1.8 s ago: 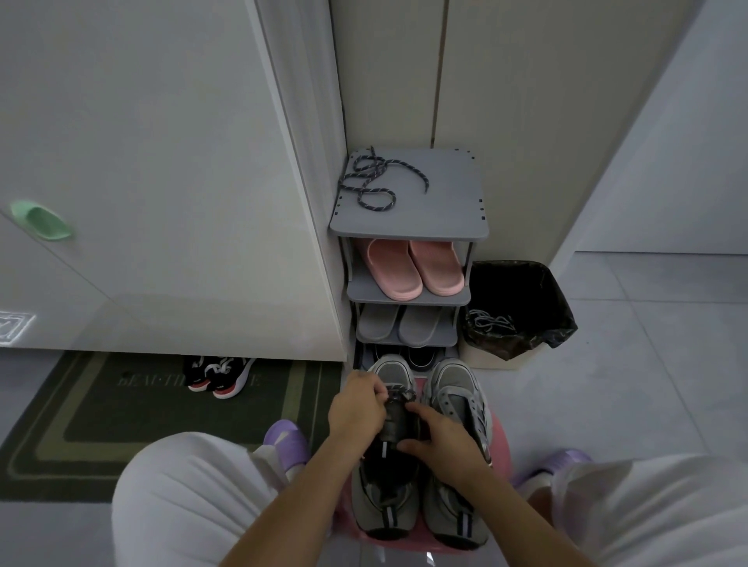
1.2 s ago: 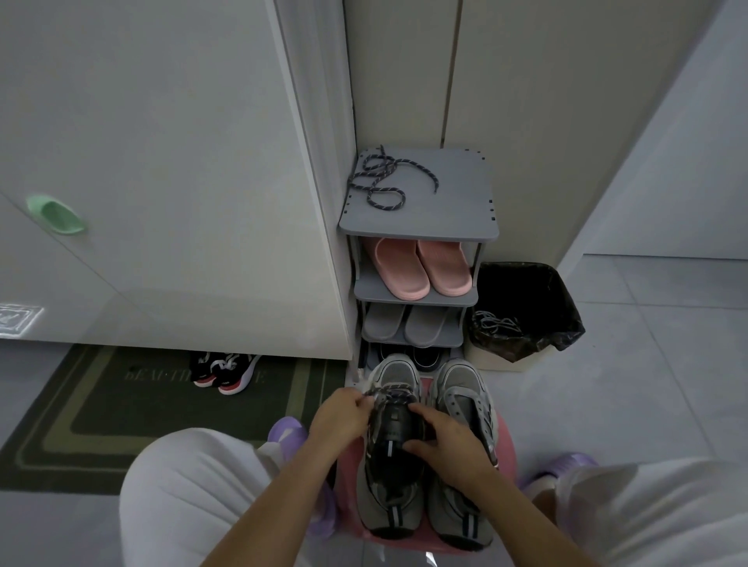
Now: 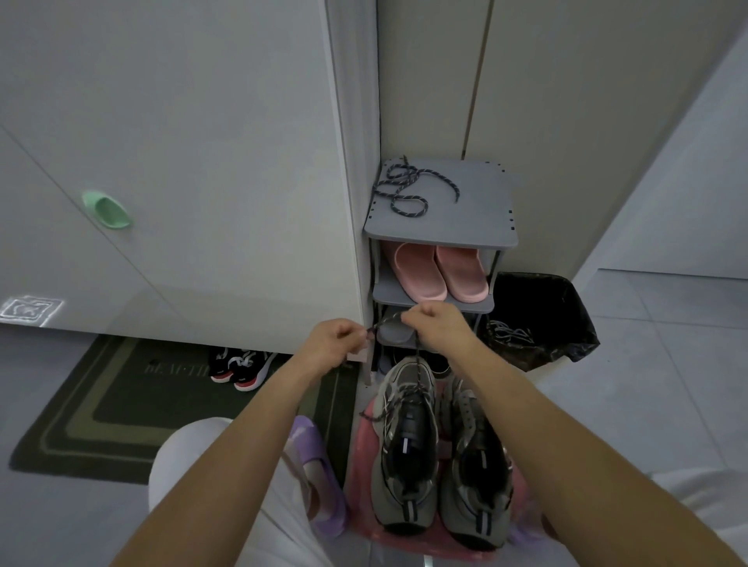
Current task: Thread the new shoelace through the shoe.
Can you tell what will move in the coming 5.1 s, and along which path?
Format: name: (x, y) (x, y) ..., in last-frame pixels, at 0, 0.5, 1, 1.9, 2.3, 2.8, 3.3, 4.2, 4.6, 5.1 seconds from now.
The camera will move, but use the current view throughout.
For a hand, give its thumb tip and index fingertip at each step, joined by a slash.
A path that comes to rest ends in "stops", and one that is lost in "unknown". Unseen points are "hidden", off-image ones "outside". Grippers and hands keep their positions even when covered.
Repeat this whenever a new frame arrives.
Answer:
black and white speckled shoelace: (400, 317) (418, 343) (403, 339) (371, 322) (391, 390) (397, 388) (397, 387) (389, 390) (402, 389) (430, 399)
left hand: (364, 332)/(370, 336) (360, 408)/(360, 412) (380, 311)/(372, 287) (374, 397)/(372, 407) (389, 386)/(387, 382) (397, 390)/(393, 387) (397, 392)/(395, 390) (404, 398)/(390, 384) (398, 407)/(392, 384) (395, 406)/(388, 386)
right hand: (401, 316)/(408, 326) (407, 285)/(414, 298) (379, 299)/(383, 305) (384, 329)/(387, 320) (408, 395)/(401, 395) (408, 393)/(409, 399) (407, 397)/(404, 392) (407, 397)/(404, 400) (420, 390)/(419, 394) (497, 401)/(499, 402)

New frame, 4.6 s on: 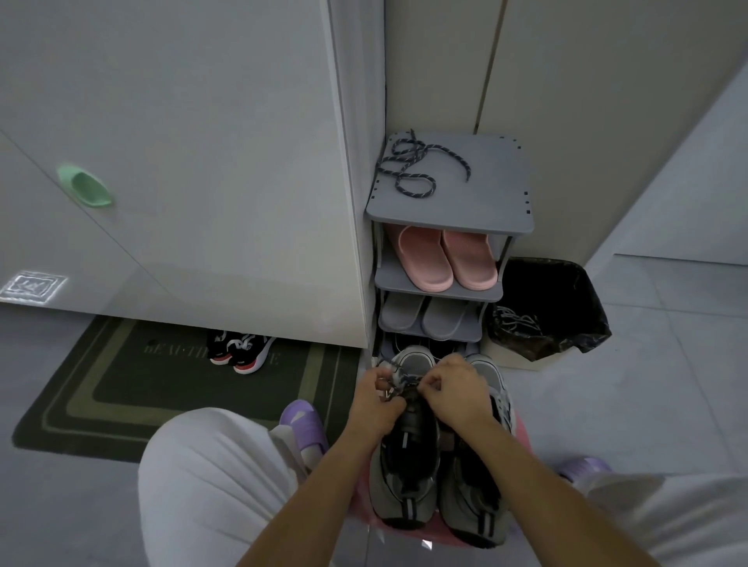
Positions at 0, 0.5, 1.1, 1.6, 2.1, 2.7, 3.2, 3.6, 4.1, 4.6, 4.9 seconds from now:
black and white speckled shoelace: (403, 381) (433, 391) (421, 387) (443, 388) (418, 385) (445, 390) (459, 384) (477, 365) (452, 370) (427, 390) (428, 387)
grey and black sneaker: (406, 443) (407, 441) (406, 443) (408, 443) (407, 444) (408, 445) (409, 446) (413, 456) stops
left hand: (399, 400)/(394, 376) (396, 398)/(389, 377) (395, 404)/(383, 379) (397, 403)/(384, 375) (398, 402)/(383, 374) (397, 400)/(382, 376) (393, 394)/(387, 400) (486, 381)/(484, 373) (409, 370)/(414, 373) (434, 399)/(424, 402) (416, 396)/(412, 402)
right hand: (422, 382)/(421, 386) (503, 396)/(505, 397) (464, 383)/(460, 388) (531, 408)/(527, 408) (432, 390)/(438, 393) (531, 390)/(528, 395) (516, 367)/(522, 375) (478, 346)/(475, 335) (512, 348)/(504, 343) (435, 409)/(437, 383) (455, 386)/(445, 380)

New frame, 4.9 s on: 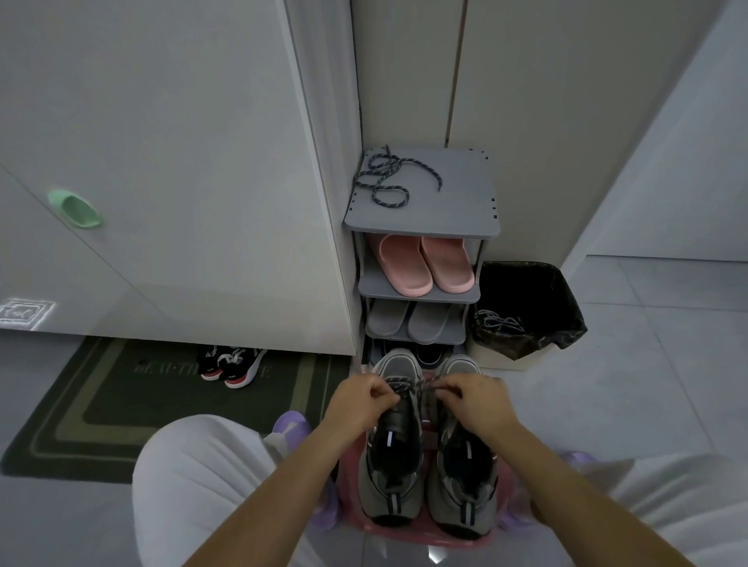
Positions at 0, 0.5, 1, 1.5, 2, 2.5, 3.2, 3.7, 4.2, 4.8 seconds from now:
black and white speckled shoelace: (409, 386) (406, 386) (404, 385) (407, 385) (387, 387) (385, 391) (392, 386) (396, 388) (396, 387) (389, 388)
left hand: (398, 394)/(395, 401) (401, 403)/(403, 389) (405, 402)/(405, 387) (401, 400)/(407, 403) (357, 377)/(358, 394) (361, 394)/(357, 380) (358, 387)/(362, 400) (381, 389)/(384, 391) (371, 393)/(382, 398) (365, 403)/(361, 420)
right hand: (434, 383)/(426, 378) (429, 387)/(426, 387) (424, 384)/(418, 384) (404, 403)/(424, 409) (418, 405)/(424, 423) (403, 416)/(418, 414) (421, 422)/(427, 435) (419, 422)/(419, 424) (419, 423)/(422, 418) (414, 421)/(414, 394)

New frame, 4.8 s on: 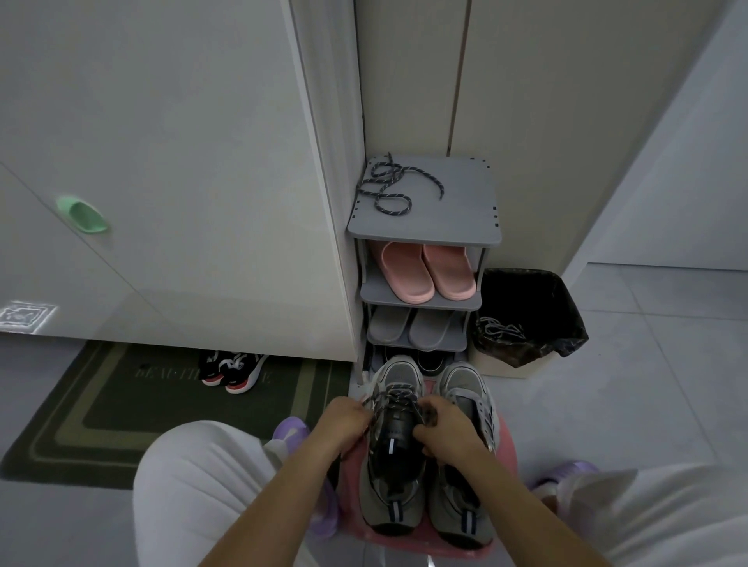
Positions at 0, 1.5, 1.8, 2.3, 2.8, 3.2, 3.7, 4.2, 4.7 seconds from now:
black and white speckled shoelace: (390, 395) (383, 377) (372, 382) (381, 384) (385, 391) (386, 393) (413, 398) (402, 395) (405, 395)
left hand: (367, 410)/(363, 427) (361, 380)/(361, 387) (360, 393)/(361, 389) (376, 398)/(372, 392) (389, 407)/(381, 402) (383, 415)/(368, 385) (387, 415)/(364, 386) (384, 415)/(365, 390) (384, 415)/(370, 392)
right hand: (415, 428)/(415, 401) (378, 340)/(377, 333) (393, 407)/(386, 400) (401, 403)/(395, 402) (393, 403)/(390, 398) (400, 399)/(401, 402) (486, 399)/(485, 408) (430, 403)/(426, 391) (447, 391)/(450, 394)

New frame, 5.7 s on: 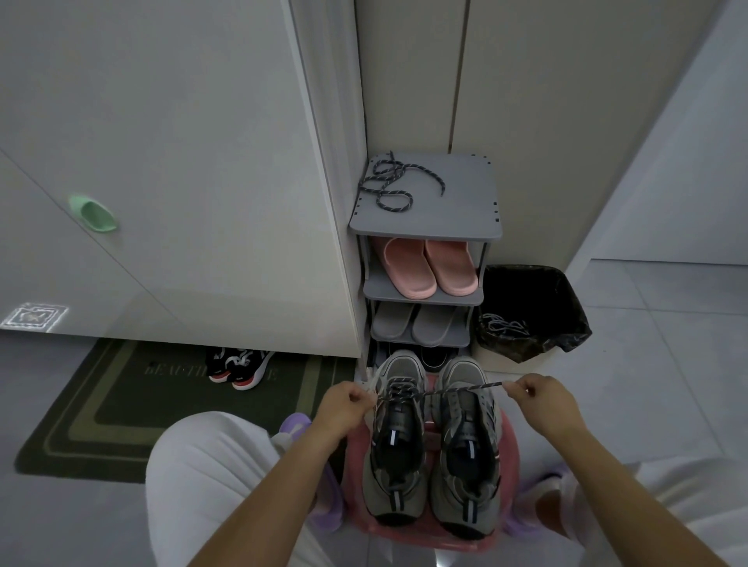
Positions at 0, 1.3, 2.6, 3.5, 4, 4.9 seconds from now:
black and white speckled shoelace: (424, 393) (406, 389) (404, 384) (399, 384) (390, 395) (392, 395)
left hand: (375, 395)/(367, 404) (420, 418)/(414, 411) (394, 393)/(393, 395) (383, 393)/(383, 403) (348, 401)/(353, 412) (360, 409)/(363, 419)
right hand: (505, 382)/(514, 401) (430, 389)/(437, 400) (410, 414)/(454, 363) (412, 408)/(423, 424) (419, 415)/(433, 434) (419, 416)/(433, 432)

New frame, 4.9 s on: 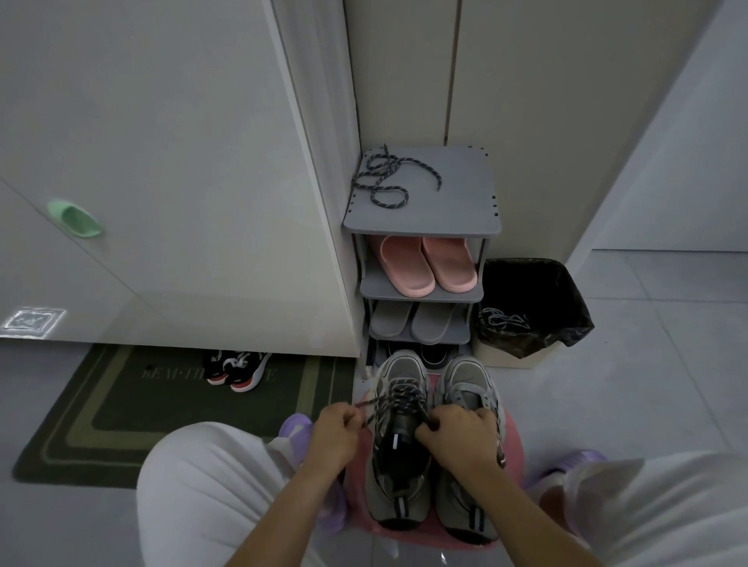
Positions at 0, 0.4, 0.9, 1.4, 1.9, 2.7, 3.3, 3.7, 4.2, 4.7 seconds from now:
black and white speckled shoelace: (392, 397) (403, 395) (402, 393) (383, 377) (388, 351) (386, 385) (388, 391) (389, 393) (398, 394) (387, 392)
left hand: (359, 412)/(363, 423) (394, 408)/(392, 413) (379, 403)/(378, 417) (379, 329)/(386, 347) (370, 396)/(369, 406) (379, 399)/(377, 397) (386, 410)/(384, 412) (389, 414)/(373, 391) (393, 416)/(383, 398) (391, 416)/(376, 394)
right hand: (420, 419)/(434, 435) (420, 420)/(433, 433) (413, 421)/(438, 438) (385, 364)/(390, 367) (405, 321)/(407, 330) (403, 402)/(404, 406) (393, 408)/(393, 403) (397, 406)/(397, 401) (466, 390)/(469, 398) (396, 404)/(400, 404)

